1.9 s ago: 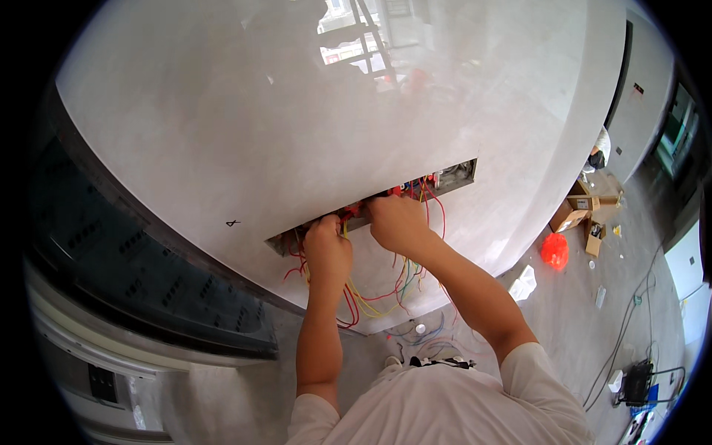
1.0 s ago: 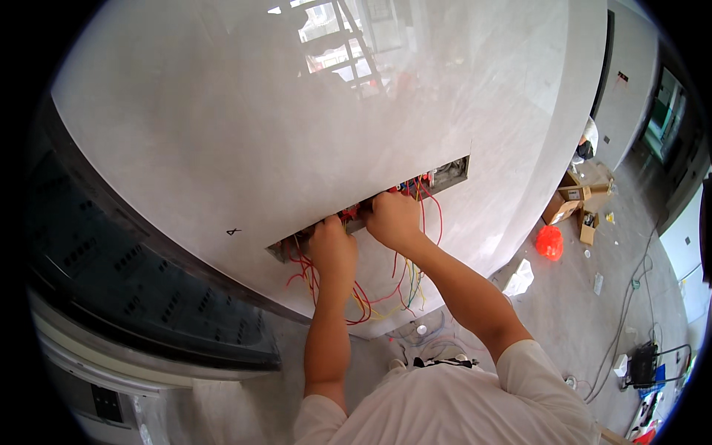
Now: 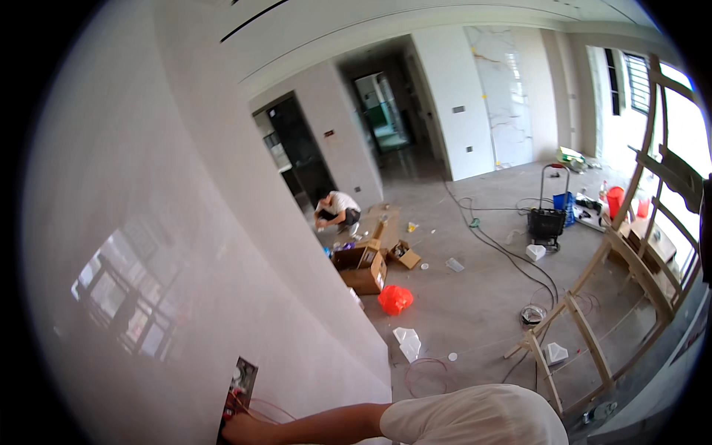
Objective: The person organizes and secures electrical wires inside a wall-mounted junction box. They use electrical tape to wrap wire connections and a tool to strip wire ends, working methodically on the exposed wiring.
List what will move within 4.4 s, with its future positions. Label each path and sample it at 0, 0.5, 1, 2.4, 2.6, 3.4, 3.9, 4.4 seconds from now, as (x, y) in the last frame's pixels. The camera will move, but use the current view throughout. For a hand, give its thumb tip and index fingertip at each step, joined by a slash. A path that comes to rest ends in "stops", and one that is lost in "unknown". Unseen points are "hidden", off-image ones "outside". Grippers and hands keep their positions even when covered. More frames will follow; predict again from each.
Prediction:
pair of long red wires: hidden hidden hidden (245, 403) (247, 398) (258, 390) stops
right hand: outside/(235, 438) (229, 444)/(227, 435) outside/(233, 438) (288, 341)/(293, 340) (294, 324)/(298, 324) (317, 320)/(321, 318) (328, 304)/(331, 304) (331, 308)/(333, 310)

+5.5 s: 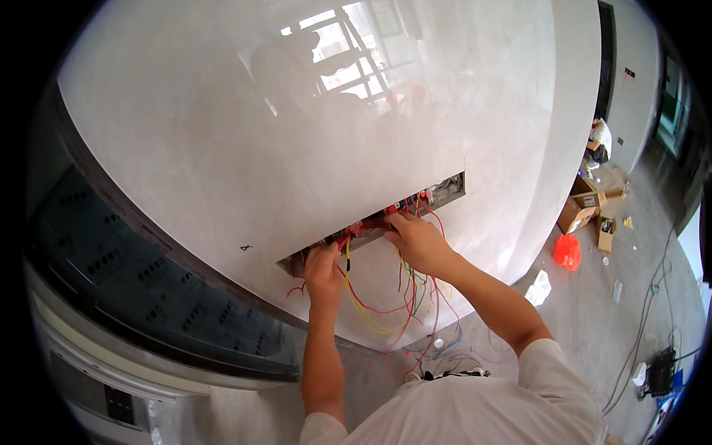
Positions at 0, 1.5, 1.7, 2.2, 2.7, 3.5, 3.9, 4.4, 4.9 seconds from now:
pair of long red wires: (413, 291) (425, 211) (425, 210) (428, 204) (435, 201) (440, 198) (441, 203) (440, 195) (434, 185)
left hand: (335, 255)/(336, 245) (342, 252)/(342, 235) (340, 258)/(343, 239) (350, 262)/(348, 240) (355, 258)/(352, 234) (345, 263)/(347, 235) (346, 260)/(344, 233) (346, 264)/(351, 235) (354, 263)/(353, 239)
right hand: (393, 236)/(391, 223) (441, 220)/(433, 208) (442, 216)/(434, 206) (451, 206)/(441, 198) (455, 205)/(447, 196) (459, 201)/(453, 192) (462, 204)/(455, 196) (471, 193)/(463, 186) (475, 168)/(475, 163)

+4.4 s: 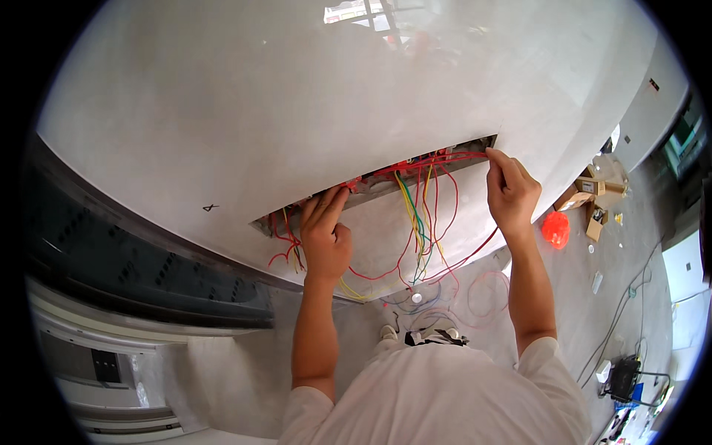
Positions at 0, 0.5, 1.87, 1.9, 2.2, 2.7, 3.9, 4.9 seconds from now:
pair of long red wires: (462, 157) (459, 146) (412, 304) (402, 301) (379, 308) (385, 221) (403, 260) (410, 264)
left hand: (335, 224)/(344, 190) (345, 224)/(347, 195) (397, 303)/(402, 283) (390, 304)/(393, 283) (454, 315)/(453, 291) (367, 234)/(368, 228) (372, 185)/(373, 185) (390, 182)/(381, 177)
right hand: (496, 162)/(490, 152) (512, 136)/(514, 131) (485, 317)/(468, 302) (497, 317)/(482, 304) (456, 308)/(452, 304) (418, 214)/(414, 206) (420, 185)/(420, 186) (411, 166)/(408, 162)

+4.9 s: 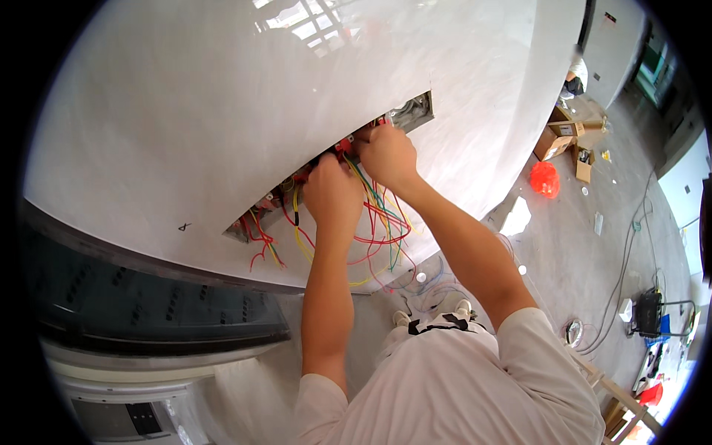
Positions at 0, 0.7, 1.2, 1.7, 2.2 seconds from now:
pair of long red wires: (384, 240) (348, 234) (334, 157) (405, 128) (445, 128)
left hand: (343, 166)/(335, 163) (339, 204)/(334, 186) (336, 232)/(324, 211) (347, 221)/(342, 203) (335, 186)/(333, 169)
right hand: (362, 145)/(360, 143) (370, 140)/(371, 141) (466, 110)/(464, 109) (555, 113)/(552, 112) (583, 126)/(580, 123)

